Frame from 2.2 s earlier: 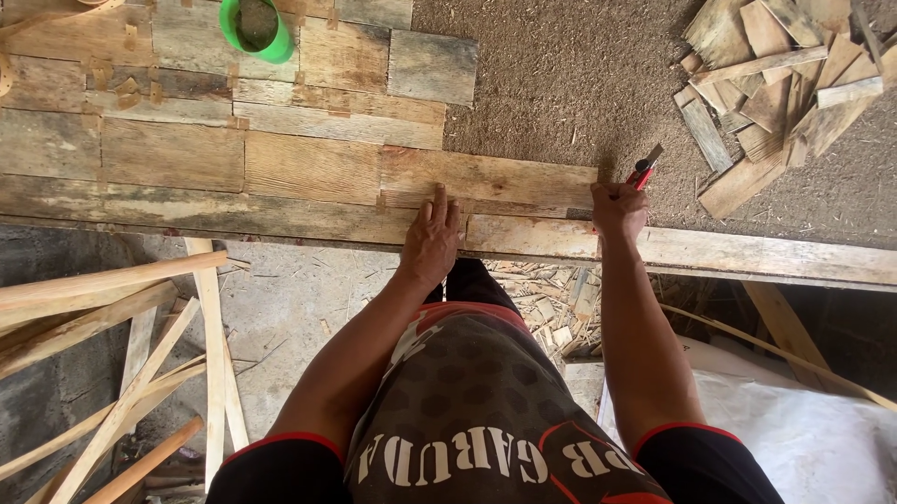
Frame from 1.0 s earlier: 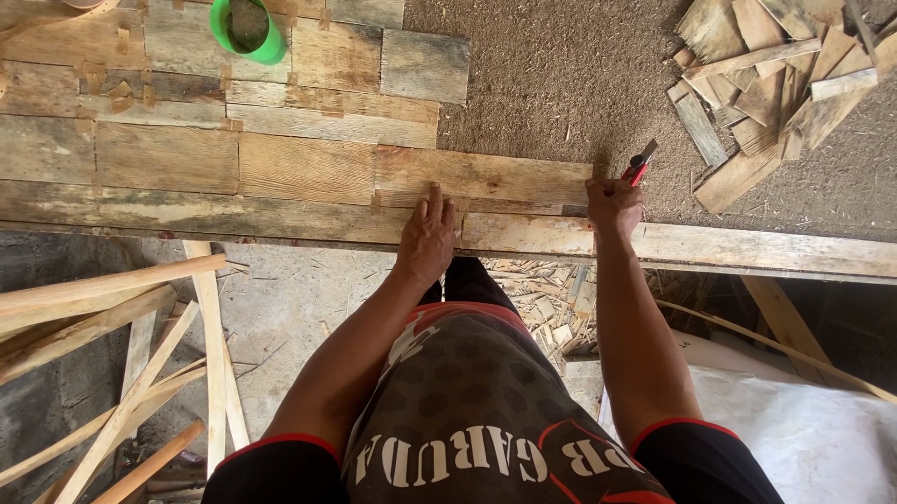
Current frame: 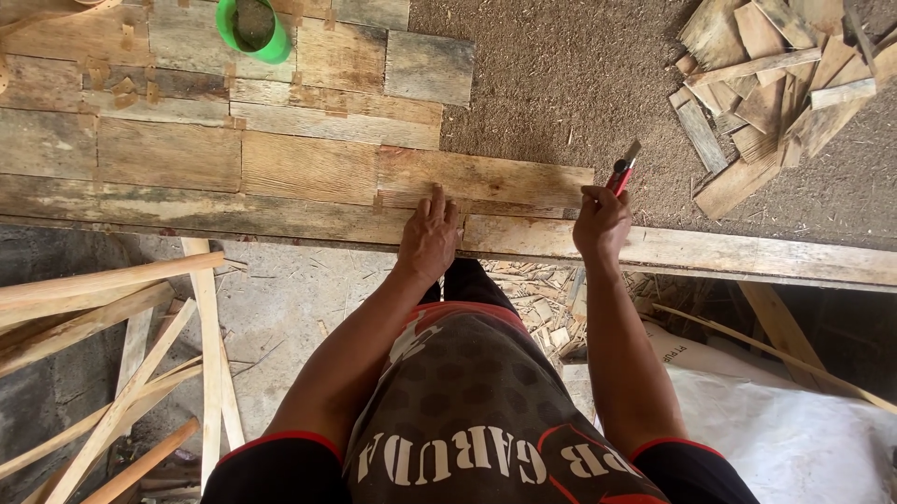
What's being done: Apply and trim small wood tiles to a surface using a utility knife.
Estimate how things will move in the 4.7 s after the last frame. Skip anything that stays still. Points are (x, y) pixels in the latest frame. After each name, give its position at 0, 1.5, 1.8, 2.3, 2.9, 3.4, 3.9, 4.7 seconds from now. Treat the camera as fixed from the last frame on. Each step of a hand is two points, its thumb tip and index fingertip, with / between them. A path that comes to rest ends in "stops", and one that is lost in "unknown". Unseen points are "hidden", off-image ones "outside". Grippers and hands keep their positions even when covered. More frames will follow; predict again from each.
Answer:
red utility knife: (619, 175) (642, 165) stops
long tan wood tile: (485, 179) (484, 178) (485, 178) (513, 173) (571, 147) (536, 144) (511, 148) (494, 152)
left hand: (458, 232)/(448, 199) (457, 235)/(449, 195) (458, 236)/(448, 196) (438, 228)/(437, 215) (422, 208)/(444, 168) (423, 211)/(447, 168) (422, 214)/(451, 168) (430, 214)/(450, 168)
right hand: (591, 194)/(590, 193) (528, 192)/(534, 160) (504, 206)/(499, 157) (534, 197)/(524, 150) (592, 184)/(597, 127) (553, 168)/(548, 117) (535, 171)/(519, 121) (509, 142)/(506, 140)

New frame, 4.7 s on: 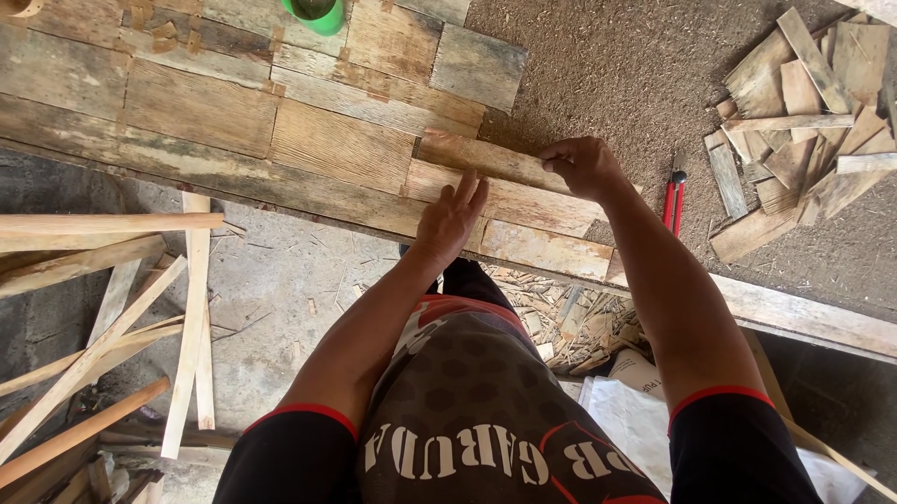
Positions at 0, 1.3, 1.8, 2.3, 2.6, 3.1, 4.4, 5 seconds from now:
right hand: (544, 160)/(540, 158) (529, 174)/(528, 170) (528, 174)/(528, 169) (533, 169)/(532, 166) stops

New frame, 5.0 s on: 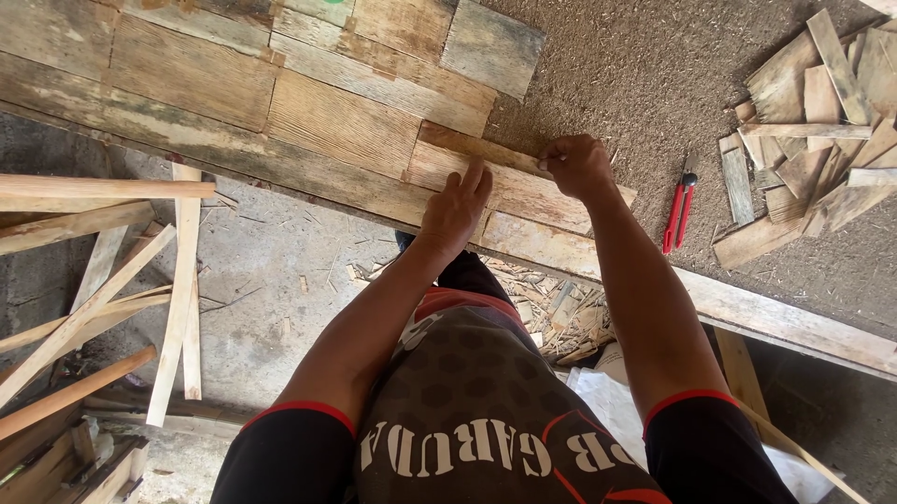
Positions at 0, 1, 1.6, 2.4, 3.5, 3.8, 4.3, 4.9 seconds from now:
left hand: (463, 204)/(485, 165) (462, 199)/(481, 163) (462, 198)/(481, 162) (455, 196)/(483, 167) (453, 196)/(485, 167) (451, 200)/(499, 173) stops
right hand: (542, 162)/(539, 162) (538, 160)/(538, 160) (552, 161)/(551, 160) (621, 209)/(628, 196) (602, 208)/(600, 206) (602, 208)/(599, 207) (623, 216)/(624, 220) (624, 219)/(625, 217)

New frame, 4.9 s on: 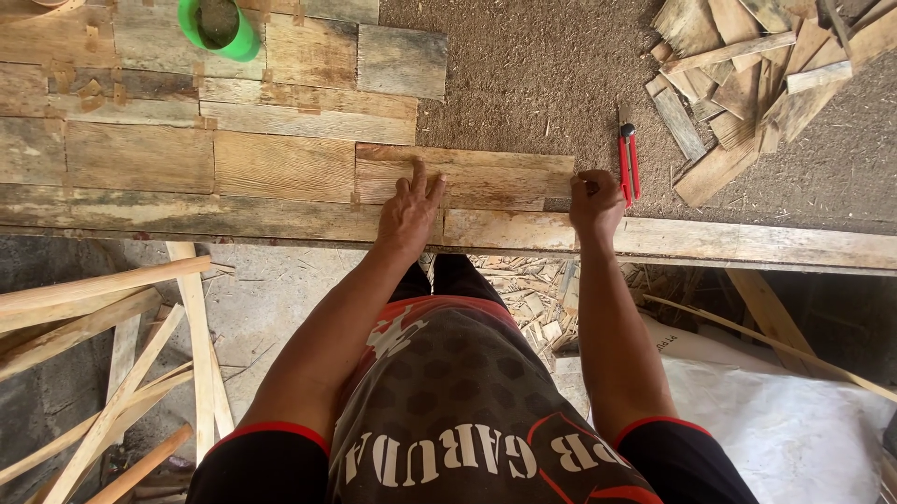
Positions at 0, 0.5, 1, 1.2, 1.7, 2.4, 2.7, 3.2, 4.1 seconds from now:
small gray wood strip: (678, 123) (678, 123) (678, 123) (678, 123) (678, 123) (682, 120) (678, 131) (749, 113) (739, 111)
short tan wood strip: hidden hidden hidden hidden hidden hidden (731, 108) (731, 108) (568, 175)
left hand: (403, 209)/(442, 172) (413, 203)/(444, 172) (480, 194)/(486, 184) (499, 193)/(511, 176) (504, 198)/(511, 180) (505, 198)/(511, 182) (508, 198)/(513, 180) (509, 193)/(513, 186) (493, 188)/(502, 178)
right hand: (579, 179)/(580, 177) (518, 191)/(517, 185) (524, 189)/(521, 185) (529, 187)/(523, 187) (643, 159)/(647, 158) (686, 141)/(699, 134) (683, 150)/(691, 144) (699, 149)/(708, 145) (545, 209)/(544, 200)

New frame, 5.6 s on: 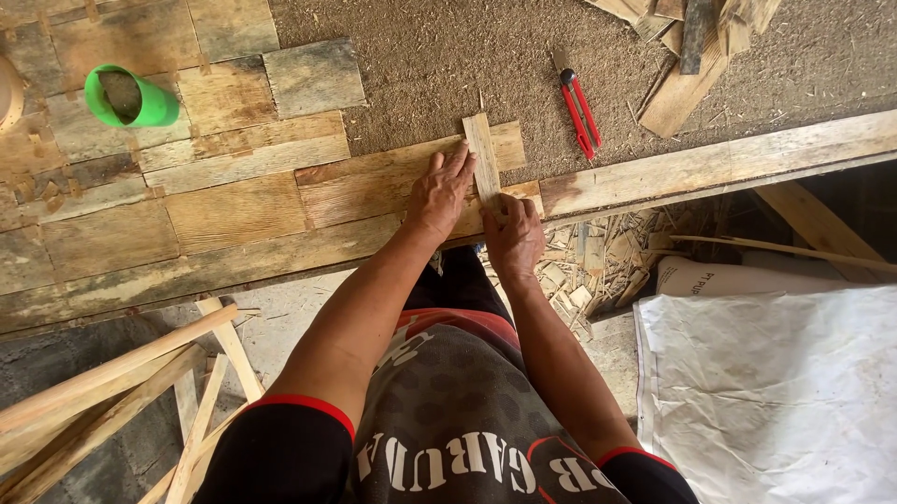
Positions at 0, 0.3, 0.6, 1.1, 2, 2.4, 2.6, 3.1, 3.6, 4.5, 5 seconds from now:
red utility knife: (577, 108) (577, 108) (577, 108) (577, 108) (577, 108) (567, 101) (564, 97) (491, 156) (489, 172) (496, 210) (494, 160)
left hand: (438, 181)/(475, 150) (447, 179)/(477, 148) (452, 186)/(474, 153) (478, 192)/(470, 157) (460, 185)/(474, 157) (455, 185)/(477, 144) (461, 183)/(477, 143) (454, 196)/(464, 184) (460, 189)/(477, 137) (457, 186)/(481, 148) (452, 193)/(476, 148)
right hand: (483, 212)/(503, 199) (484, 211)/(501, 203) (486, 211)/(501, 202) (482, 211)/(501, 201) (545, 163)/(554, 158) (568, 116)/(585, 106) (574, 114)/(584, 113) (512, 171)/(504, 143) (517, 191)/(498, 162) (519, 232)/(510, 204) (512, 173)/(507, 156)

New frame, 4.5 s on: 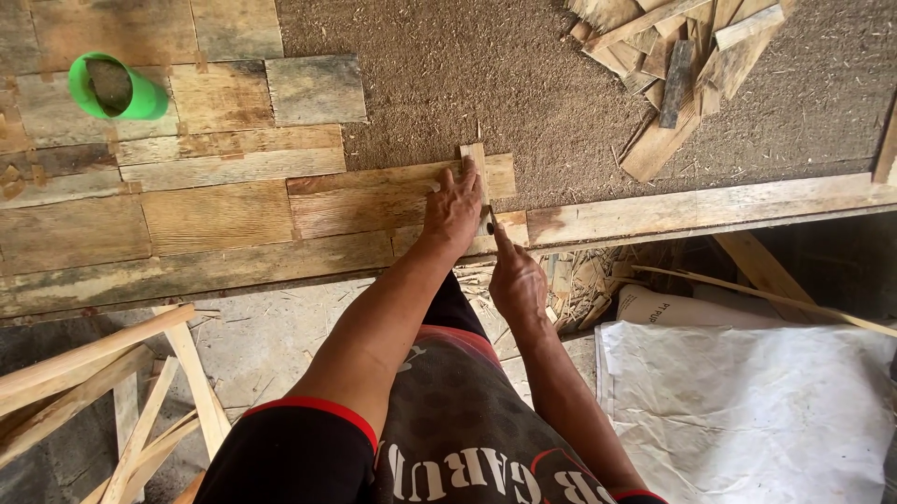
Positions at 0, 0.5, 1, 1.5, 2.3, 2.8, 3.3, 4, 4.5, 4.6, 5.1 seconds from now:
red utility knife: (492, 230) (494, 181) (491, 188) (490, 214) (496, 192) (490, 189) (496, 223) (493, 190) (500, 220) (502, 232) (493, 174)
right hand: (507, 251)/(500, 224) (505, 195)/(500, 178) (510, 199)/(497, 184) (505, 229)/(493, 209) (507, 208)/(501, 190) (509, 206)/(496, 185) (510, 243)/(501, 222) (506, 204)/(500, 186) (508, 234)/(501, 221) (513, 237)/(506, 224) (507, 191)/(502, 173)

